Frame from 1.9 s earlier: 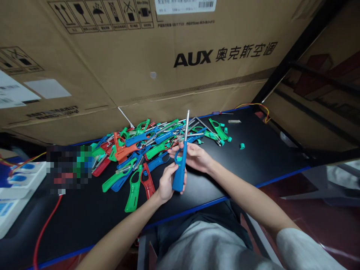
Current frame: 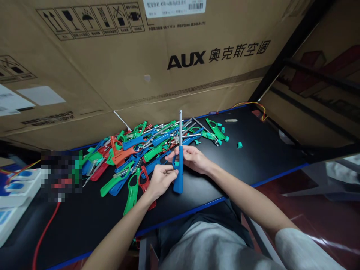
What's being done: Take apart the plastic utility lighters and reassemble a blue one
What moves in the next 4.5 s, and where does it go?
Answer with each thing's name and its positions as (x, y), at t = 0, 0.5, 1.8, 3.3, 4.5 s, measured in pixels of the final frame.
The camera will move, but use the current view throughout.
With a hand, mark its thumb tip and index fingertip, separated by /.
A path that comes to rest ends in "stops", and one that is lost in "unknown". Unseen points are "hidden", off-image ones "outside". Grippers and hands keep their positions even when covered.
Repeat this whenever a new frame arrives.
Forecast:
blue utility lighter with metal nozzle: (180, 161) (180, 155) (177, 154) (175, 155) (177, 172)
left hand: (181, 170)/(176, 174) (186, 169)/(179, 157) (181, 160)/(180, 159) (176, 159)/(179, 158) (173, 186)/(175, 175)
right hand: (184, 153)/(175, 155) (183, 148)/(177, 150) (178, 150)/(177, 155) (178, 147)/(172, 150) (228, 117)/(225, 116)

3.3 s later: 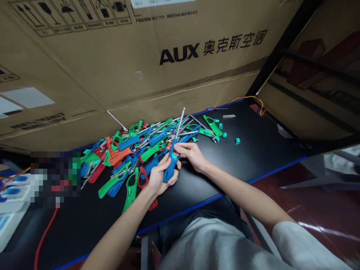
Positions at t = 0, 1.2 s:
blue utility lighter with metal nozzle: (172, 154) (175, 171)
left hand: (173, 157)/(177, 156) (171, 185)/(172, 174)
right hand: (174, 146)/(169, 149) (225, 113)/(222, 112)

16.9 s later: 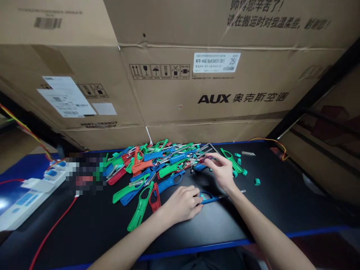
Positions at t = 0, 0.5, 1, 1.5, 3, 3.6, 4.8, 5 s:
blue utility lighter with metal nozzle: (207, 200) (209, 198) (207, 195) (189, 166) (177, 167) stops
small screwdriver with dark red handle: hidden hidden (202, 161) (237, 154) (205, 167) (205, 168) (205, 175) (205, 176)
left hand: (201, 207)/(199, 204) (197, 203)/(199, 199) (197, 200)/(201, 195) (193, 176)/(189, 173) (182, 168)/(177, 169) stops
right hand: (204, 161)/(204, 157) (197, 166)/(197, 162) (201, 164)/(201, 159) (247, 154)/(245, 148) (212, 164)/(209, 159) (212, 164)/(209, 159) (211, 174)/(209, 168) (210, 176)/(208, 169)

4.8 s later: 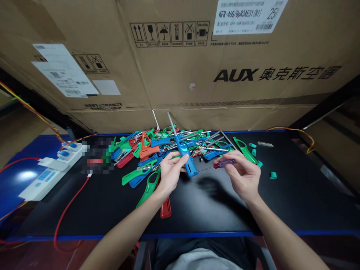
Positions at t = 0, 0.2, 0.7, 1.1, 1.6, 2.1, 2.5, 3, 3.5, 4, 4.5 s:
small screwdriver with dark red handle: (218, 165) (218, 166) (218, 167) (216, 169) (211, 175) (210, 172) (211, 175) (205, 170) (206, 167) (207, 171) (205, 170)
left hand: (190, 155)/(183, 155) (190, 155)/(183, 156) (190, 155)/(183, 156) (191, 156)/(183, 156) (192, 157)/(184, 157) (191, 156)/(182, 156) (192, 156)/(182, 157) (188, 152)/(177, 153) stops
right hand: (225, 165)/(223, 158) (224, 167)/(223, 159) (224, 168)/(223, 161) (220, 173)/(221, 163) (216, 179)/(217, 171) (218, 179)/(220, 170) (216, 183)/(213, 175) (214, 177)/(209, 171) (212, 173)/(211, 162) (211, 176)/(211, 168) (210, 176)/(209, 167)

